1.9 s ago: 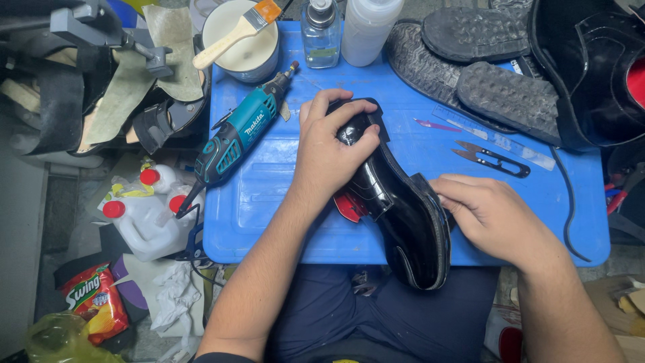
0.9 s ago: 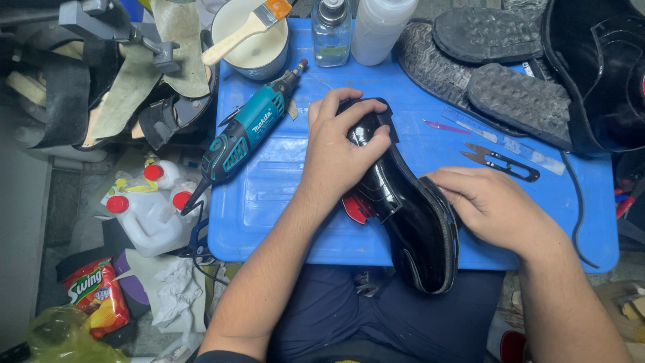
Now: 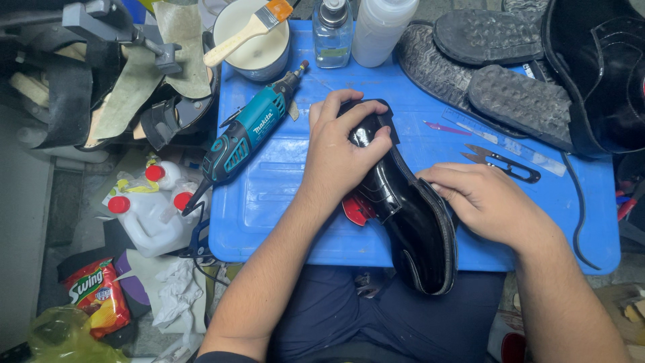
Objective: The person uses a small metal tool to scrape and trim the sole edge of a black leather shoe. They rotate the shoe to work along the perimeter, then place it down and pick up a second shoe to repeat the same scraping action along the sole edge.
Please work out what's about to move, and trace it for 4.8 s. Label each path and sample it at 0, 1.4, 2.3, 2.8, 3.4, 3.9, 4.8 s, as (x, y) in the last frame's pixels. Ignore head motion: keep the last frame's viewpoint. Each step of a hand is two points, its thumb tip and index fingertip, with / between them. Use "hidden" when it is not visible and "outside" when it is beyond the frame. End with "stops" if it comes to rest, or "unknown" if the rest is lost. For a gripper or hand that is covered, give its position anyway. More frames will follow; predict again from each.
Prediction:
black leather shoe with red lining: (400, 202) (385, 201) (404, 192) (376, 235) (369, 255) (355, 253) (358, 249)
small metal trimming knife: hidden (447, 199) (482, 332) (482, 242) (441, 220) (432, 220) (401, 215)
black strip of sole trimming: hidden (451, 251) (446, 295) hidden hidden hidden hidden
left hand: (387, 136)/(382, 110) (368, 139)/(368, 114) (409, 231)/(404, 151) (382, 228)/(340, 200) (390, 206)/(379, 170) (355, 141)/(347, 164) (348, 140)/(356, 158)
right hand: (435, 190)/(414, 181) (427, 202)/(412, 189) (476, 361)/(457, 340) (454, 248)/(449, 196) (411, 220)/(406, 195) (431, 227)/(420, 205) (401, 217)/(395, 204)

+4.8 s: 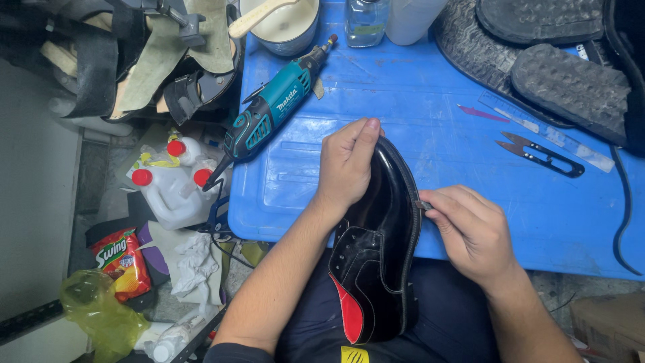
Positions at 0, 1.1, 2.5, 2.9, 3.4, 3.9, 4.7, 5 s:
black leather shoe with red lining: (377, 238) (377, 237) (378, 239) (378, 240) (378, 241) (378, 241) (382, 243) (393, 239)
small metal trimming knife: (426, 206) (422, 196) (419, 183) (419, 180) (418, 177) (416, 175) (453, 163) (469, 200)
right hand: (426, 208)/(421, 193) (429, 197)/(419, 181) (428, 187)/(414, 170) (430, 185)/(413, 166) (425, 180)/(412, 163) (423, 178)/(411, 160) (446, 164)/(436, 150) (444, 209)/(441, 184)

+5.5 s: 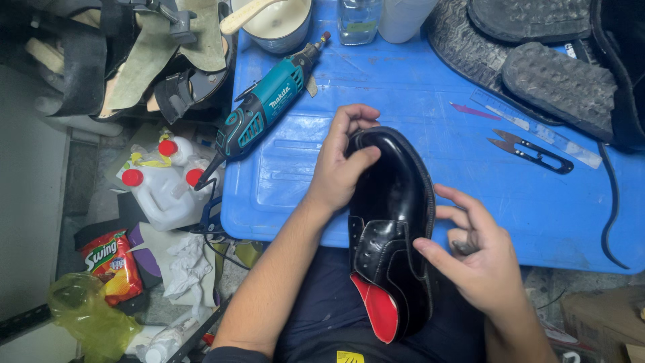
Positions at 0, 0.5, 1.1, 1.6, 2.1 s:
black leather shoe with red lining: (392, 232) (415, 251) (420, 260) stops
small metal trimming knife: (464, 246) (491, 219) (500, 228) (494, 230) (484, 229)
left hand: (383, 142)/(373, 116) (429, 214)/(417, 166) (427, 231)/(436, 194) (425, 241)/(430, 207) (423, 236)/(423, 201)
right hand: (423, 245)/(439, 191) (448, 215)/(448, 184) (456, 228)/(459, 194) (445, 238)/(450, 205) (439, 227)/(443, 195)

